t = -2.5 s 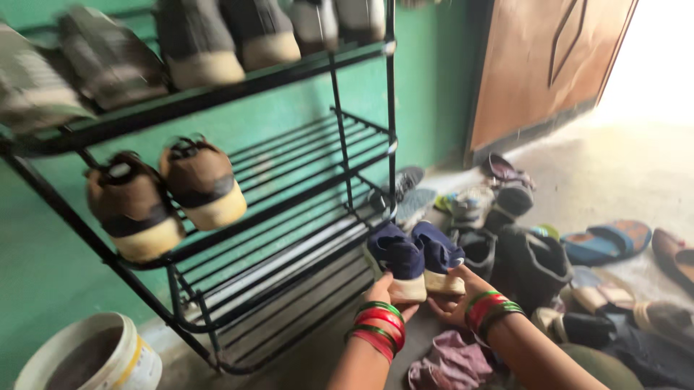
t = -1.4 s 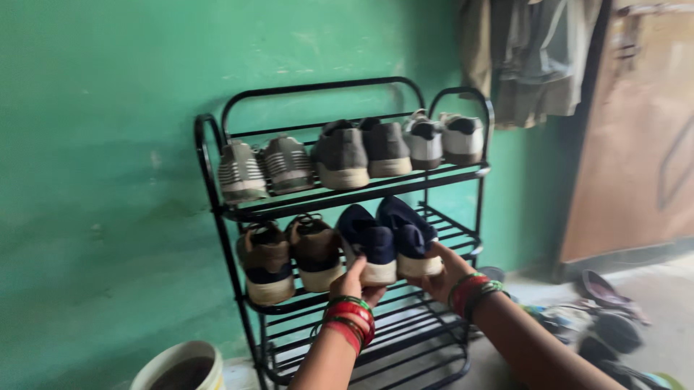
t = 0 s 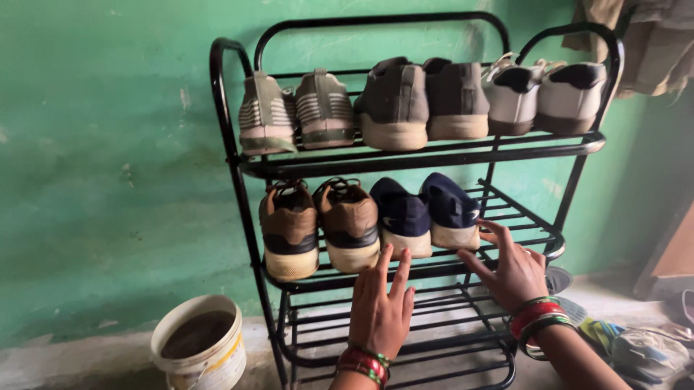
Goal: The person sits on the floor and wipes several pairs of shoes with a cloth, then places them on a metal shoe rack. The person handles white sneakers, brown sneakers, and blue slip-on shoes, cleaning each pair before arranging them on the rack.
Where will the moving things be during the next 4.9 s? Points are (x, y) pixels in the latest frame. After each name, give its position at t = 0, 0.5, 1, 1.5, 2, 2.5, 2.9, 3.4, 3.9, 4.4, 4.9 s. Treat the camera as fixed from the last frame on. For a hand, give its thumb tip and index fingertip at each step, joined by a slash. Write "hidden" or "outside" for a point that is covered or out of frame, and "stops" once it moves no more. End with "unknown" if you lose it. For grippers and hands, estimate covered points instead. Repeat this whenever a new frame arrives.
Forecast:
left hand: (412, 289)/(408, 247) (423, 280)/(412, 238) (408, 301)/(392, 258) (347, 288)/(324, 267) (401, 287)/(403, 239) (452, 350)/(476, 302) outside/(538, 364) outside outside outside outside
right hand: (460, 260)/(486, 224) (440, 250)/(460, 213) (427, 262)/(430, 225) (357, 296)/(341, 252) (415, 285)/(421, 242) (461, 336)/(467, 293) outside/(587, 382) outside outside outside outside

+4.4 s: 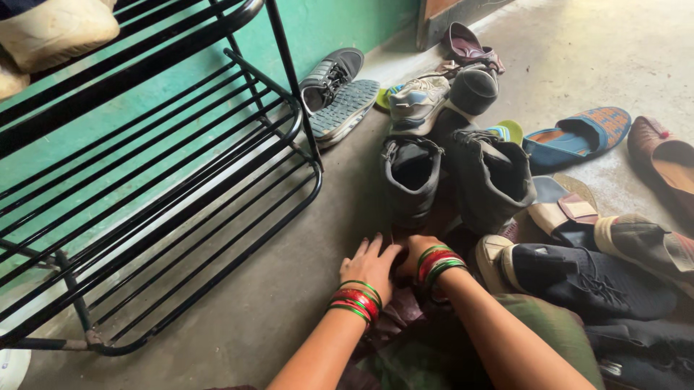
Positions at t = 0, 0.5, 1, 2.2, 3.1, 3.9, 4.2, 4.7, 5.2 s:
dark navy lace-up sneaker: (580, 280) (580, 280) (606, 293) (617, 288) (358, 210) (282, 263) (276, 263) (259, 280) (259, 280)
dark navy lace-up sneaker: (642, 352) (642, 352) (642, 352) outside (368, 381) (268, 283) (242, 309) (220, 335) (220, 335)
pink cloth: (401, 312) (401, 312) (401, 312) (401, 312) (401, 312) (401, 312) (401, 312) (367, 304) (375, 263)
left hand: (384, 282)/(396, 245) (413, 263)/(421, 230) (586, 295)/(582, 287) (609, 310)/(600, 298) (343, 218)/(346, 209) (280, 301)/(268, 296) (283, 296)/(270, 279) (304, 310)/(305, 274) (315, 308)/(325, 289)
right hand: (400, 274)/(410, 257) (434, 216)/(438, 215) (628, 290)/(655, 313) (602, 323)/(615, 321) (412, 194)/(392, 190) (313, 287)/(305, 277) (325, 253)/(334, 250) (375, 287)/(377, 273) (388, 248)/(383, 231)

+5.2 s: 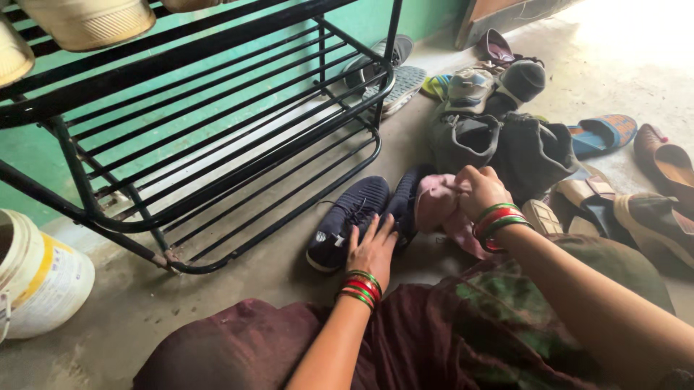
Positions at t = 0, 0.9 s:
pink cloth: (446, 208) (409, 190)
left hand: (386, 247)/(395, 230) (392, 251)/(382, 214)
right hand: (463, 193)/(458, 178) (408, 214)/(403, 194)

